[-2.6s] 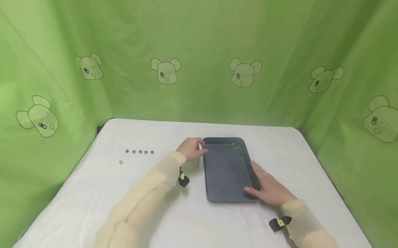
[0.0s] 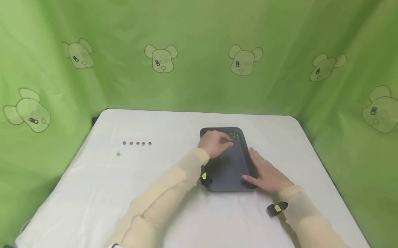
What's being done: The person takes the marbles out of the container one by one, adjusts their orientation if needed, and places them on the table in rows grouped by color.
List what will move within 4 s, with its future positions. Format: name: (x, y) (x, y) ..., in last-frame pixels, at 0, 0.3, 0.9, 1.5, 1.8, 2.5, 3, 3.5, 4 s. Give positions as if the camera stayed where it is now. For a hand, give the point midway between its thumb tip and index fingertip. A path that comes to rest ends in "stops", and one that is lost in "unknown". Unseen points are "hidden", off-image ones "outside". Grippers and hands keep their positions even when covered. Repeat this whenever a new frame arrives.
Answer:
green glass marble: (233, 143) (216, 138) (172, 140) (141, 151) (131, 155) (125, 155) (126, 155) (126, 155) hidden
left hand: (241, 142) (224, 139) (181, 140) (150, 151) (141, 154) (134, 155) (135, 155) (136, 155) (142, 149)

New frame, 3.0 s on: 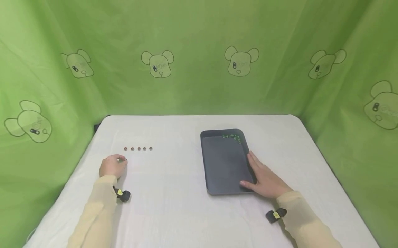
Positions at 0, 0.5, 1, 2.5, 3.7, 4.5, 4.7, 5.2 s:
dark gray tray: (226, 161) (226, 161) (226, 161) (226, 161) (226, 164) (214, 174) stops
left hand: (136, 159) (137, 160) (142, 154) (202, 153) (220, 145) (228, 145) (230, 146) (232, 150)

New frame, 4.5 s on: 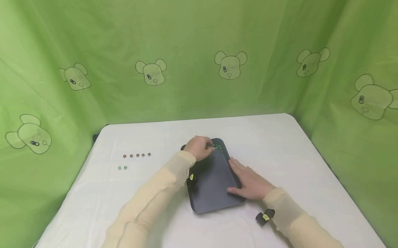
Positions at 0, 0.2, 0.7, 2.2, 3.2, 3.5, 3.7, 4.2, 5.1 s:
green glass marble: hidden hidden (219, 152) (220, 152) (169, 149) (157, 155) (150, 158) (133, 164) (131, 166)
left hand: (223, 146) (225, 147) (227, 150) (229, 149) (179, 148) (167, 155) (160, 157) (143, 163) (140, 165)

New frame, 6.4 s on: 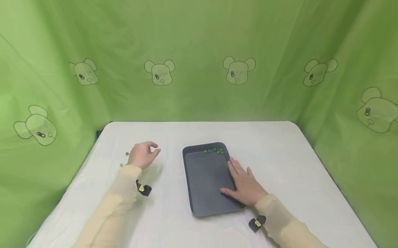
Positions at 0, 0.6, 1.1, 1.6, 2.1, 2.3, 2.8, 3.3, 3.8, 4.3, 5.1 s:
green glass marble: (206, 151) (206, 151) (206, 151) (206, 151) (206, 151) (206, 151) (208, 152) (207, 152) (208, 152) (208, 152) (193, 149)
left hand: (169, 147) (200, 146) (211, 149) (214, 150) (216, 151) (216, 151) (217, 153) (217, 153) (217, 153) (217, 153) (202, 149)

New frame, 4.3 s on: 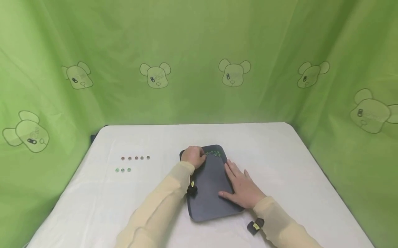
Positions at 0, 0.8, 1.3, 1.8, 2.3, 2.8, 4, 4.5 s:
green glass marble: (205, 154) (190, 151) (165, 154) (144, 161) (137, 168) stops
left hand: (214, 155) (199, 152) (174, 153) (154, 161) (146, 168) (144, 169) (144, 165) (149, 157)

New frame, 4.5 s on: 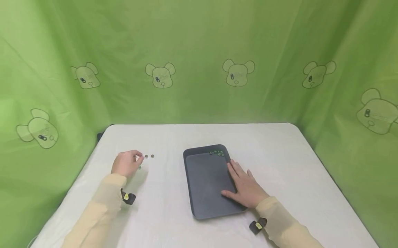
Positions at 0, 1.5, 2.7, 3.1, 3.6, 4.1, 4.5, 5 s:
left hand: (153, 156) (204, 147) (220, 156) stops

